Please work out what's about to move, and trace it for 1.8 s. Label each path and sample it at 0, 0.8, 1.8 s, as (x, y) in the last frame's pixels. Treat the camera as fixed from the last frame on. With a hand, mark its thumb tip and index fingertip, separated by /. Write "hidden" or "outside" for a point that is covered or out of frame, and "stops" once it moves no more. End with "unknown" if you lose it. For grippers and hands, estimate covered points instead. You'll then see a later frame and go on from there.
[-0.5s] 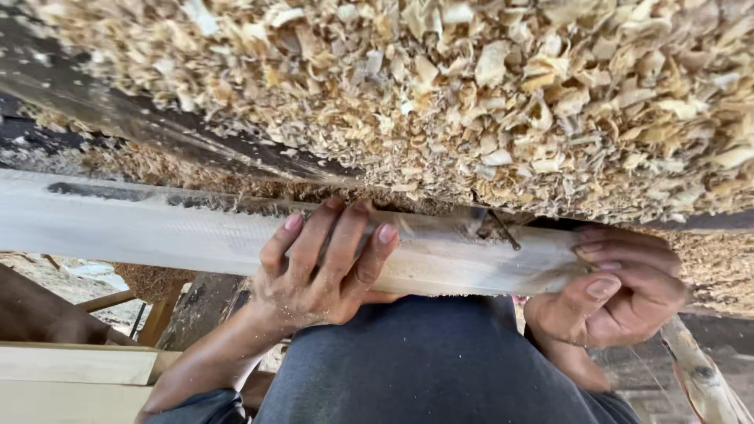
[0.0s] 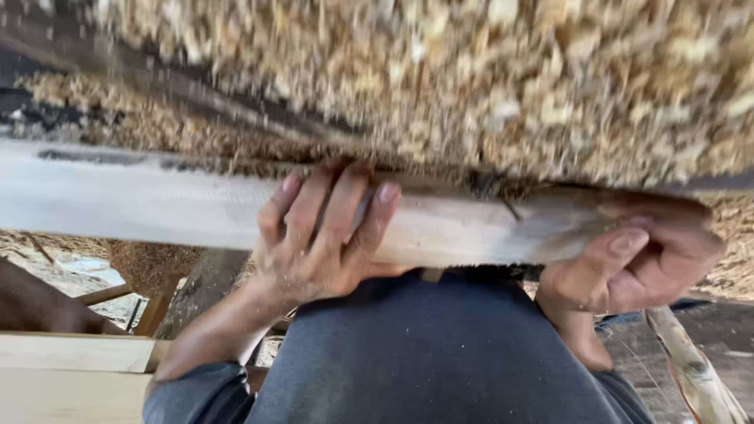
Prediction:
long pale wooden plank: (295, 212) (313, 213) (319, 235)
left hand: (421, 279)/(401, 192) (400, 224)/(407, 196) (418, 281)/(407, 211)
right hand: (632, 247)/(639, 235) (628, 239)/(633, 238) (619, 262)/(634, 258)

